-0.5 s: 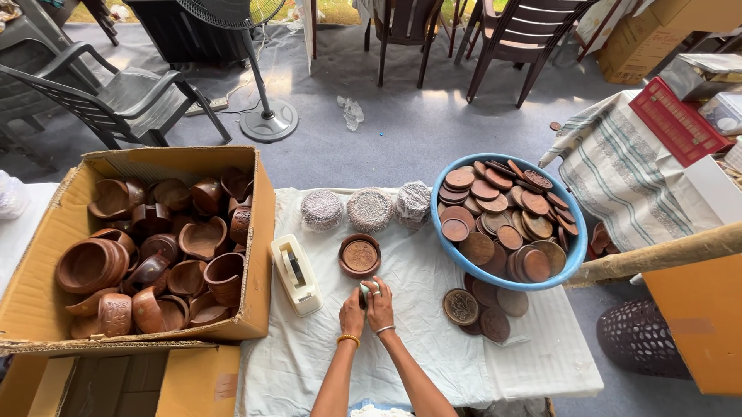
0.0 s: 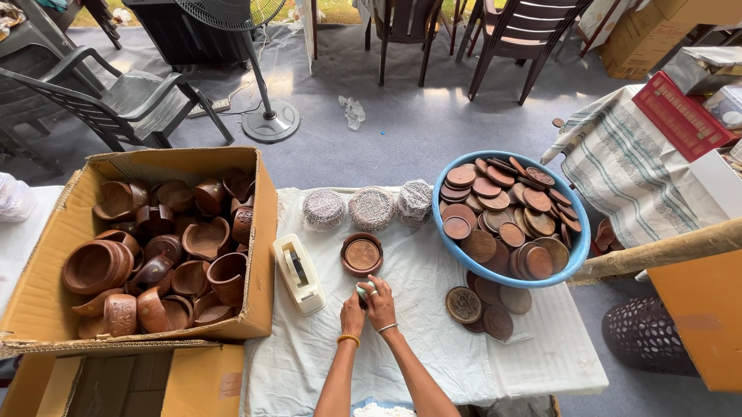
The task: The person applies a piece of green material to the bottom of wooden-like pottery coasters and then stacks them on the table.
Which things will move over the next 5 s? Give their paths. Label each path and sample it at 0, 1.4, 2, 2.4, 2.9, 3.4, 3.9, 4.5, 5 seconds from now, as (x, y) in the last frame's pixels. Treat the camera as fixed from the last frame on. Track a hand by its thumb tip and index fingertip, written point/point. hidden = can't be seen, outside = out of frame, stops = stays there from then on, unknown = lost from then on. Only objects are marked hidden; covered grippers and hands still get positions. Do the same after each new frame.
small green cloth pad: (364, 292) (372, 297) (368, 305) (384, 291) (387, 293) (368, 306) (369, 306) (369, 309) (372, 294)
left hand: (361, 301)/(360, 291) (363, 304)/(361, 294) (349, 297)/(368, 298) (348, 297)/(370, 301) (346, 299)/(370, 301) (347, 298)/(370, 305) (346, 298)/(369, 301) (347, 300)/(367, 303) (345, 295)/(369, 312)
right hand: (366, 294)/(360, 283) (374, 287)/(370, 280) (359, 322)/(356, 299) (359, 296)/(374, 275) (366, 306)/(374, 280) (358, 326)/(356, 298) (359, 326)/(354, 299) (359, 329)/(355, 302) (356, 310)/(364, 283)

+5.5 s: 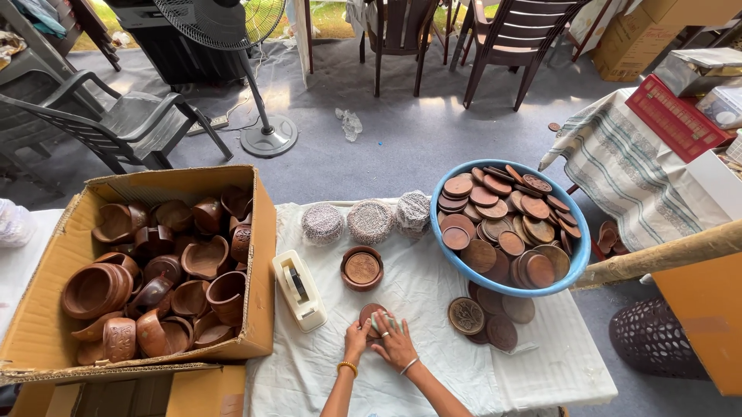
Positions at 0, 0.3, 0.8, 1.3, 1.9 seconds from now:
round brown coaster: (373, 317) (359, 298) (361, 270) stops
left hand: (369, 314)/(372, 319) (361, 300)/(358, 293) (361, 280)/(363, 267) (364, 279)/(366, 264) (366, 292)/(366, 268)
right hand: (369, 347)/(375, 313) (377, 340)/(381, 313) (378, 341)/(381, 315) (379, 341)/(383, 314) (397, 327)/(389, 314)

